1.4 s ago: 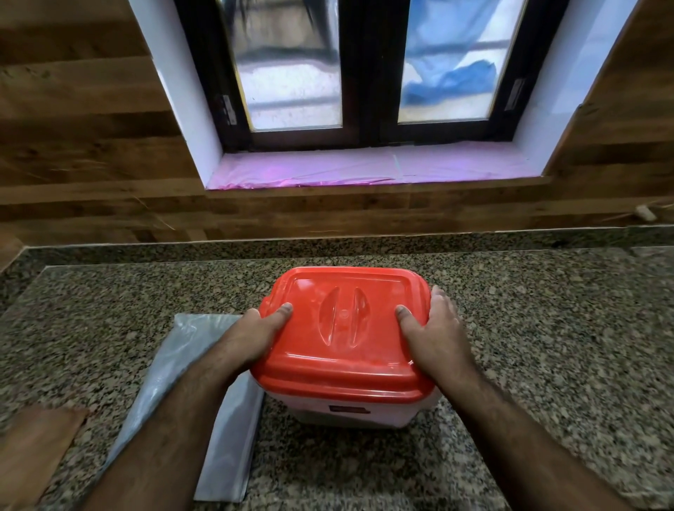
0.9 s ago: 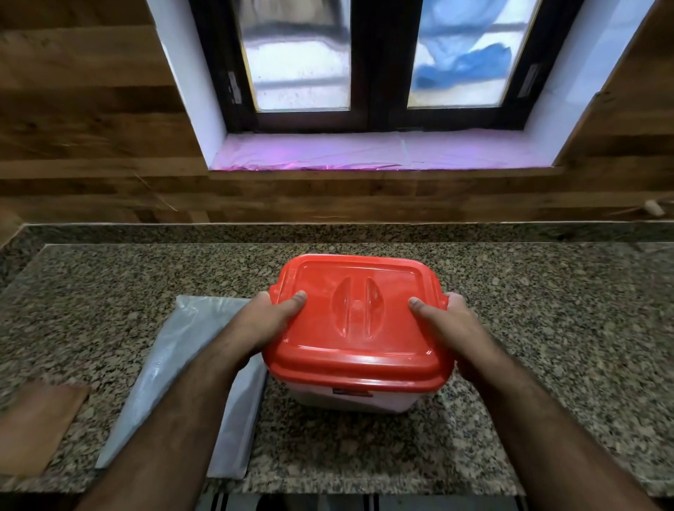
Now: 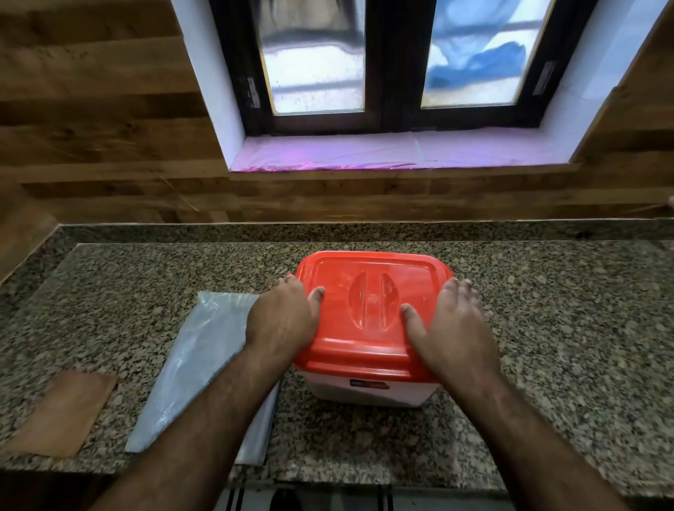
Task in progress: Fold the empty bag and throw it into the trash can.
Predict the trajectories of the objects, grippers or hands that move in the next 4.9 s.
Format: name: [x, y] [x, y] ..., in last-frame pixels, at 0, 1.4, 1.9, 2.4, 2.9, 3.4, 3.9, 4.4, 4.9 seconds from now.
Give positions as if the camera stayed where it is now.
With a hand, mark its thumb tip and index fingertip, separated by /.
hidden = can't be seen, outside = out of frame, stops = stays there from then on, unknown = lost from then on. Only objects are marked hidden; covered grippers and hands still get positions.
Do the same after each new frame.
plastic container with red lid: [372, 325] [368, 233] [368, 225] [375, 224] stops
white plastic bag: [205, 369] [205, 369] [205, 369] [213, 356] [166, 345] [153, 362] [158, 373] [113, 304] [98, 306]
left hand: [323, 282]/[290, 276] [356, 209]/[328, 193] [340, 206]/[316, 190] [214, 330]/[204, 323] [170, 357]/[176, 346] [148, 362]/[159, 362] [217, 369]/[218, 352] [185, 316]/[194, 307] [170, 333]/[182, 305]
right hand: [406, 303]/[455, 281] [379, 209]/[402, 199] [370, 219]/[405, 192] [267, 348]/[288, 330] [267, 345]/[265, 331] [288, 350]/[266, 353] [268, 354]/[265, 353] [240, 315]/[264, 316] [240, 332]/[238, 312]

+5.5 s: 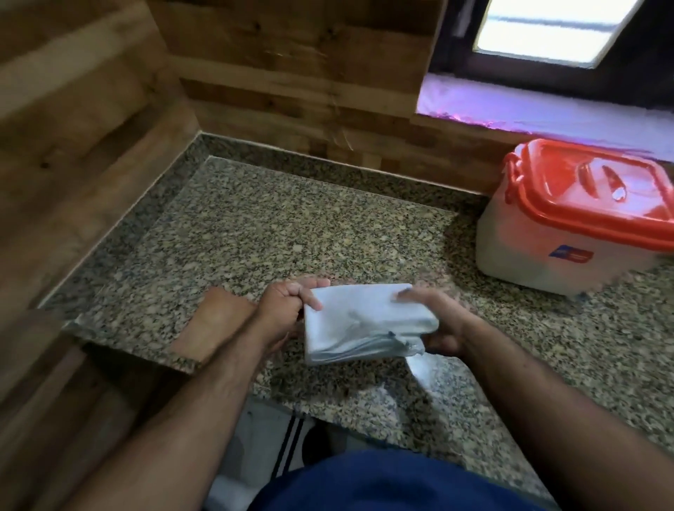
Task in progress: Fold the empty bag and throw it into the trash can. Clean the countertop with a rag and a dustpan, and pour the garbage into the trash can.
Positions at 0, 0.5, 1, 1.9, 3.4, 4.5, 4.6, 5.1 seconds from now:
white plastic bag: [363, 322] outside outside outside outside hidden hidden hidden
orange rag: [214, 323] [214, 323] [214, 323] [214, 323] [214, 323] [214, 323] [214, 323] [235, 299]
blue dustpan: hidden outside outside outside [193, 494] [295, 358] [328, 337] [391, 284]
left hand: [313, 317]/[323, 306] [230, 503]/[224, 465] outside outside outside [164, 444]/[172, 442] [190, 405]/[191, 406] [239, 309]/[228, 298]
right hand: [391, 298]/[382, 308] [255, 443]/[233, 414] outside outside outside [315, 389]/[321, 401] [343, 373]/[349, 389] [394, 322]/[396, 340]

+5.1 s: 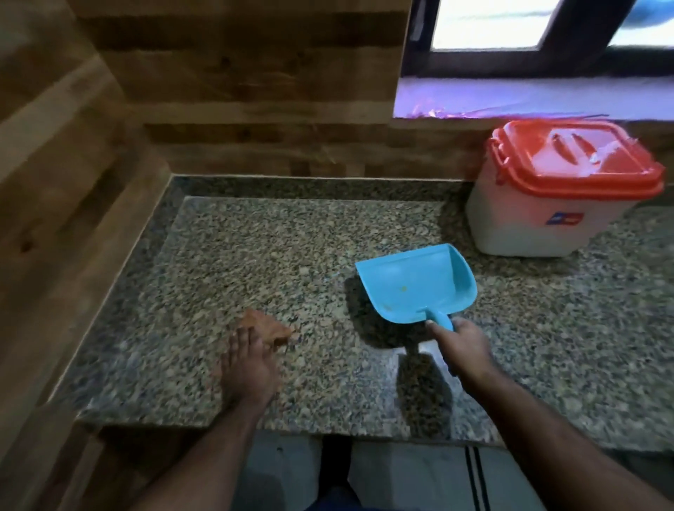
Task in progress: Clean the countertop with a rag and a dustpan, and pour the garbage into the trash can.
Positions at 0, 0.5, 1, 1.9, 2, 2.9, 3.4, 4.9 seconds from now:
orange rag: [258, 335] [317, 270] [373, 234] [379, 370] [365, 377] [338, 361] [554, 427] [542, 422]
blue dustpan: [417, 284] [451, 256] [493, 300] [560, 444] [566, 472] outside [537, 497] [594, 494]
left hand: [266, 344]/[250, 336] [336, 273]/[309, 245] [394, 237]/[391, 231] [378, 344]/[392, 339] [367, 358]/[378, 348] [346, 365]/[339, 362] [536, 404]/[536, 414] [545, 425]/[557, 419]
right hand: [429, 321]/[436, 337] [461, 297]/[468, 316] [492, 341]/[494, 358] [558, 508]/outside outside outside outside outside

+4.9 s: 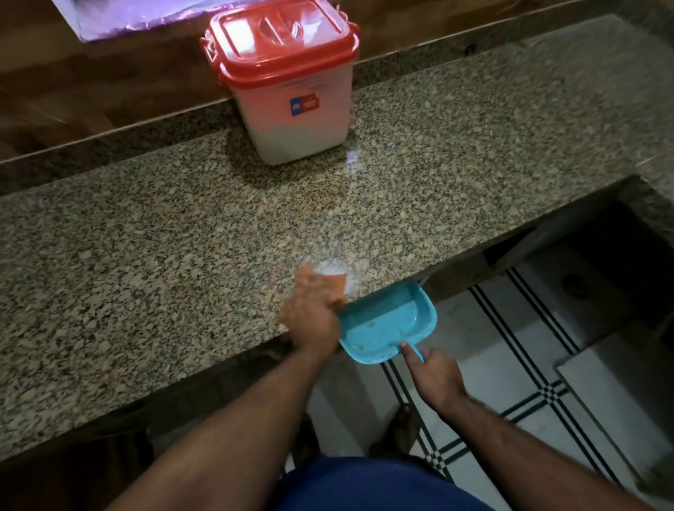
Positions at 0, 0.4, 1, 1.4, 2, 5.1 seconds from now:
orange rag: [321, 290] [431, 212] [317, 263] [377, 274] [357, 289] outside
blue dustpan: [386, 322] [429, 306] [383, 325] [373, 331] [368, 341] outside
left hand: [330, 291]/[340, 281] [440, 223]/[442, 210] [316, 277]/[320, 272] [368, 277]/[373, 286] [352, 299]/[358, 307] outside
right hand: [404, 340]/[418, 373] [433, 325]/[451, 350] [412, 327]/[428, 349] [388, 331]/[411, 348] [388, 350]/[411, 370] outside

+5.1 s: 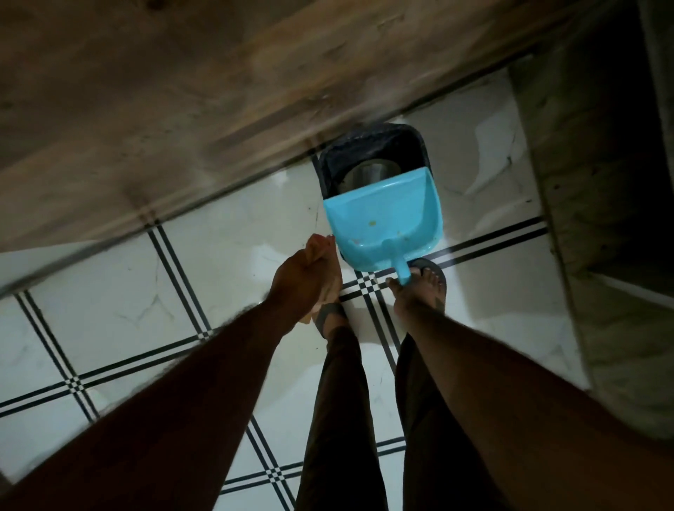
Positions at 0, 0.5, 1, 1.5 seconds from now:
orange rag: [324, 269] [347, 278] [387, 295] hidden
blue dustpan: [384, 221] [393, 227] [406, 236] [406, 236]

